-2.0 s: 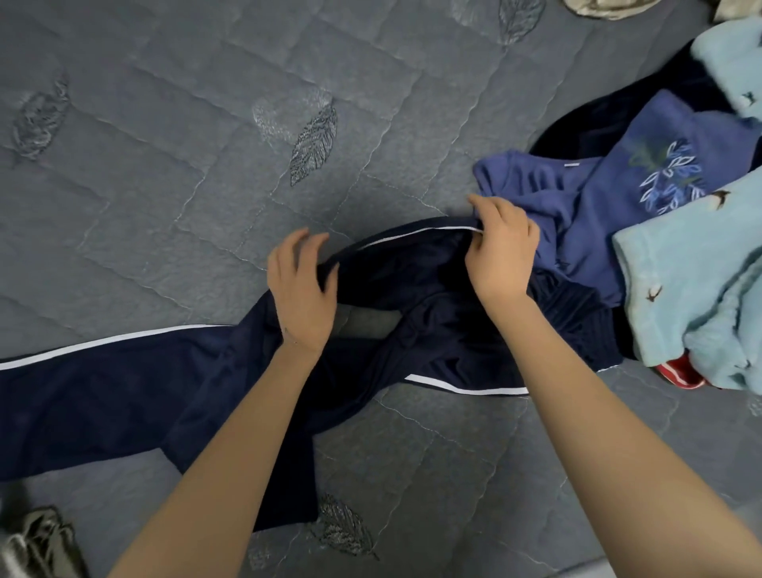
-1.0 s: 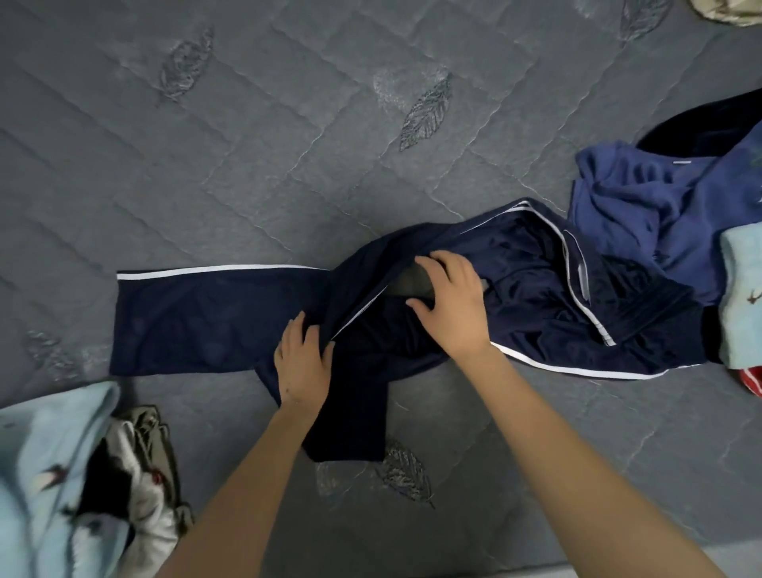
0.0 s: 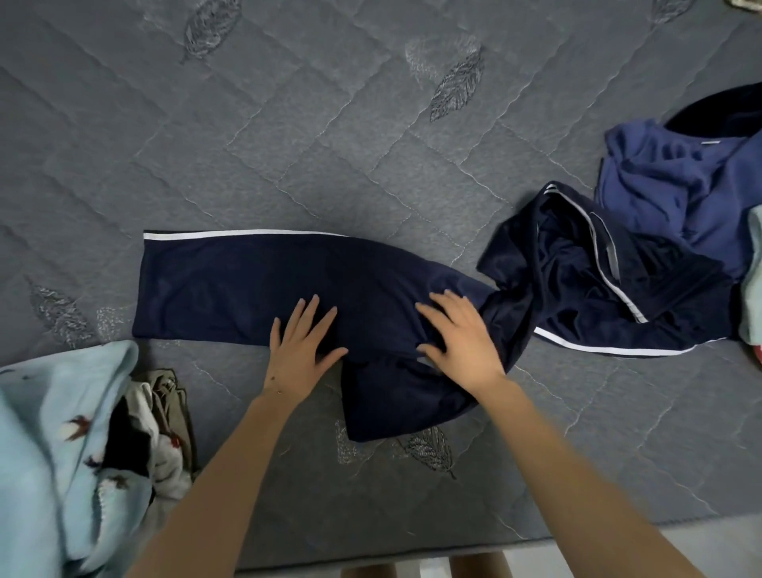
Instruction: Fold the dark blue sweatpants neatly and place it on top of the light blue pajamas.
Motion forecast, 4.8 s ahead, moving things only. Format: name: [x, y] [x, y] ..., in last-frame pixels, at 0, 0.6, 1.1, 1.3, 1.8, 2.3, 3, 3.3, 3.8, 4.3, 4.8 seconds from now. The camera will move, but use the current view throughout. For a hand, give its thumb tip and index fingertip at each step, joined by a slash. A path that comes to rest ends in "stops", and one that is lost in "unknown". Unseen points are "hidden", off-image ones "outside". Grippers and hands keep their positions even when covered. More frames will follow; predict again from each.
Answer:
dark blue sweatpants with white stripes: [417, 304] [422, 309] [403, 311] [405, 303] [406, 271] [405, 282] [425, 270] [425, 282] [399, 271] [401, 283] [403, 283]
left hand: [342, 347]/[331, 311] [264, 300]/[265, 297] [244, 273]/[231, 266] [219, 299]/[218, 300] [202, 210]/[196, 214] [236, 197]/[240, 194] [245, 238]/[242, 222] [194, 241]/[163, 249] [114, 208]/[127, 218] [133, 234]/[108, 230] [239, 261]/[222, 227]
right hand: [421, 349]/[423, 303] [408, 346]/[408, 323] [409, 278]/[408, 271] [415, 268]/[411, 265] [415, 223]/[426, 244] [400, 219]/[400, 215] [340, 232]/[344, 211] [304, 279]/[310, 236] [268, 259]/[290, 247] [271, 265]/[288, 210] [275, 268]/[295, 217]

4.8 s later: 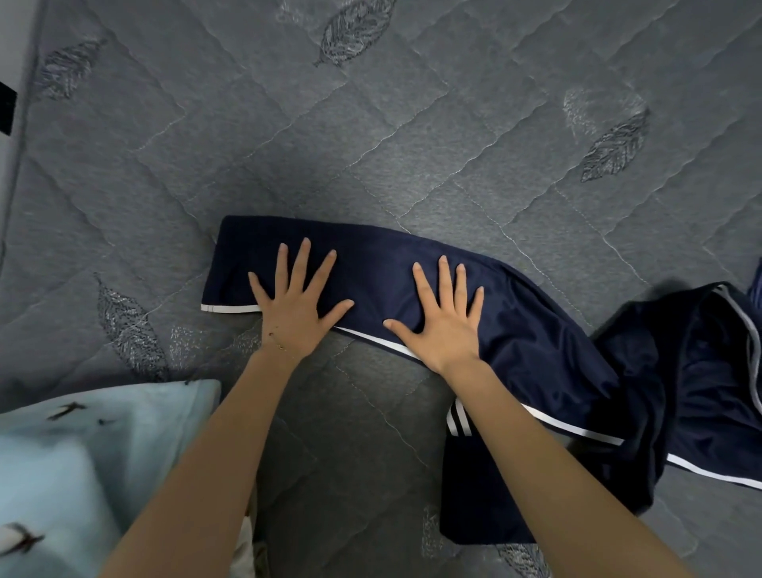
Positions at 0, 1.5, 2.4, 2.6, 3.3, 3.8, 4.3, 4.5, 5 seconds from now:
dark blue sweatpants with white stripes: [548, 369] [611, 389] [617, 358] [624, 365] [636, 369] [634, 359] [681, 358] [699, 368] [627, 368]
left hand: [349, 301]/[329, 256] [586, 359]/[580, 348] [596, 279]/[592, 280] [618, 336]/[601, 355] [645, 325]/[625, 295] [718, 367]/[735, 320] [721, 350]/outside [756, 350]/outside [726, 465]/[701, 437]
right hand: [387, 317]/[419, 262] [674, 347]/[715, 313] [682, 313]/[689, 312] [671, 331]/[663, 332] [730, 355]/[728, 353] outside outside outside outside

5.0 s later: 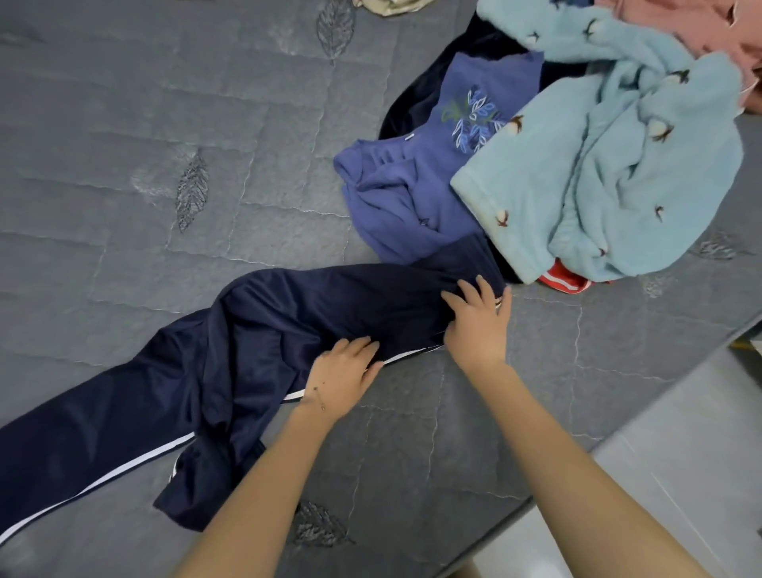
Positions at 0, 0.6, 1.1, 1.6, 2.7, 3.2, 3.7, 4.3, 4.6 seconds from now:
dark blue sweatpants with white stripes: [244, 358] [227, 373] [180, 388] [215, 382] [149, 406] [129, 407] [144, 409] [147, 409] [198, 385]
left hand: [379, 361]/[372, 348] [194, 413]/[173, 393] [141, 452]/[143, 457] [119, 467]/[82, 457] [3, 480]/[9, 501] outside [13, 474]/[11, 447] [81, 414]/[86, 387] [148, 347]/[154, 344]
right hand: [460, 326]/[446, 295] [277, 363]/[257, 326] [212, 396]/[204, 388] [147, 402]/[155, 399] [42, 468]/[47, 443] [37, 435]/[44, 425] [64, 441]/[43, 417] [158, 395]/[145, 361] [215, 393]/[210, 347]

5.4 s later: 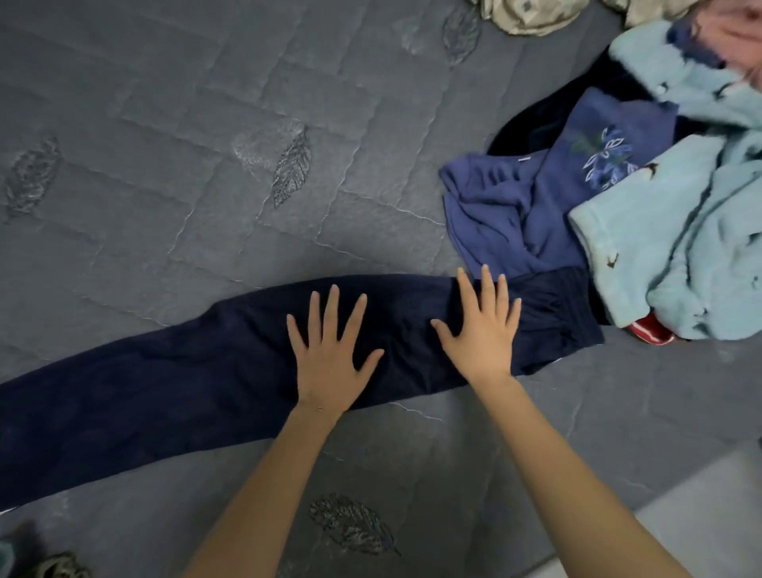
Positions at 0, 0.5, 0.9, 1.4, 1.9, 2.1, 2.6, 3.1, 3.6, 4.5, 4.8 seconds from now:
dark blue sweatpants with white stripes: [286, 364] [352, 343] [366, 343] [271, 378] [173, 393] [135, 407] [113, 410] [132, 399] [125, 400] [296, 386] [257, 399]
left hand: [378, 349]/[357, 299] [487, 356]/[473, 304] [513, 347]/[488, 292] [375, 303]/[381, 317] [133, 377]/[132, 369] [40, 414]/[43, 405] outside outside [207, 406]/[200, 370] [346, 404]/[323, 371] [303, 401]/[300, 374]
right hand: [434, 318]/[463, 271] [533, 324]/[583, 276] [551, 312]/[570, 313] [362, 352]/[368, 321] [229, 397]/[230, 342] [184, 413]/[189, 351] [168, 410]/[170, 351] [217, 378]/[252, 318] [241, 366]/[258, 350] [408, 358]/[417, 348] [322, 372]/[324, 371]

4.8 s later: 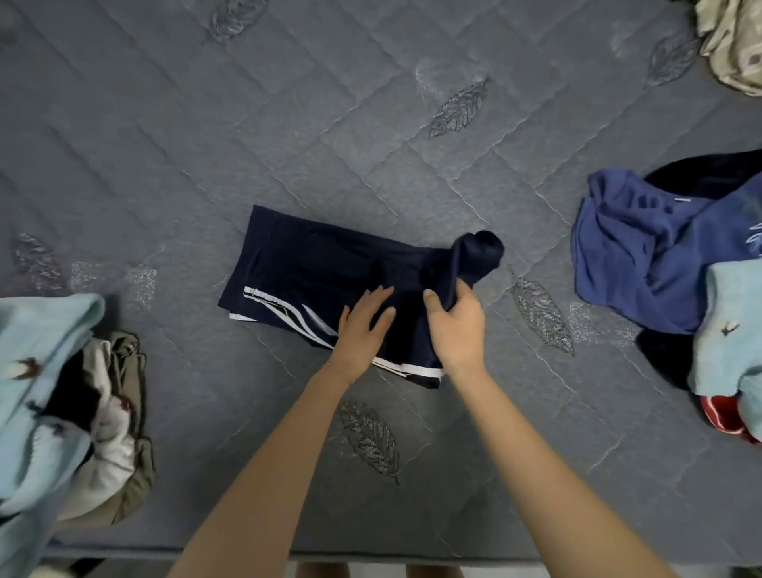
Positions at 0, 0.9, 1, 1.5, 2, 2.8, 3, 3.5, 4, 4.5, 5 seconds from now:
dark blue sweatpants with white stripes: [357, 286] [256, 263] [257, 264] [269, 265] [285, 291] [305, 325] [299, 326] [301, 329] [298, 330] [170, 382] hidden
left hand: [392, 309]/[394, 287] [211, 282]/[207, 262] [209, 287]/[192, 257] [268, 309]/[248, 269] [259, 289]/[246, 263] [285, 385]/[273, 399] [265, 381]/[266, 402] [256, 366]/[245, 379] [280, 326]/[259, 326] [188, 365]/[235, 348] outside
right hand: [430, 289]/[430, 290] [288, 287]/[294, 245] [286, 293]/[295, 245] [313, 282]/[333, 219] [323, 321]/[339, 296] [329, 339]/[377, 319] [334, 339]/[369, 327] [347, 333]/[384, 324] [330, 315]/[351, 301] [270, 303]/[287, 275] unknown

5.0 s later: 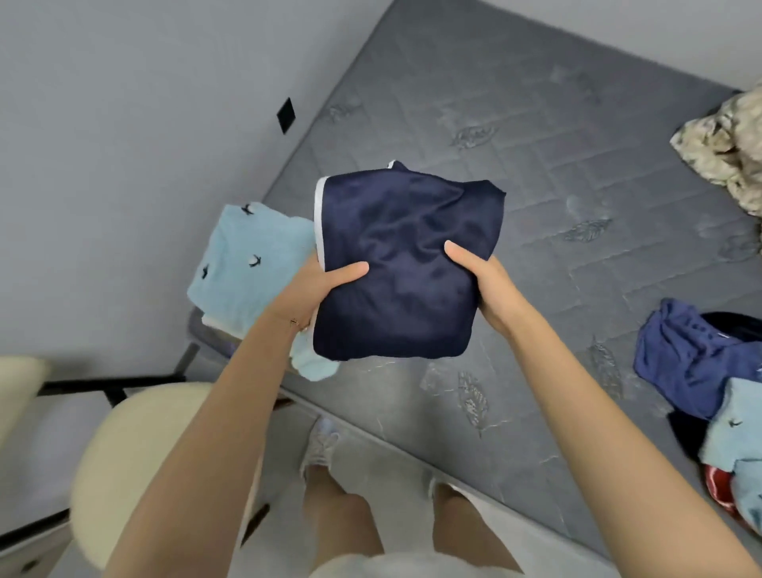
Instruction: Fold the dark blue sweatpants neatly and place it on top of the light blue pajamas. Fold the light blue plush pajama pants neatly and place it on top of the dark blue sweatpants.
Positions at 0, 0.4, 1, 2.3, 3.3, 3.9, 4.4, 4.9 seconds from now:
dark blue sweatpants with white stripes: [405, 265] [216, 229] [241, 252] [250, 280] hidden hidden hidden hidden
left hand: [367, 265]/[362, 241] [217, 212]/[221, 206] [235, 240]/[236, 237] [446, 300]/[451, 246] outside outside outside outside/[758, 478]
right hand: [441, 246]/[438, 233] [292, 229]/[316, 219] [288, 255]/[307, 252] [501, 348]/[557, 315] outside outside outside outside

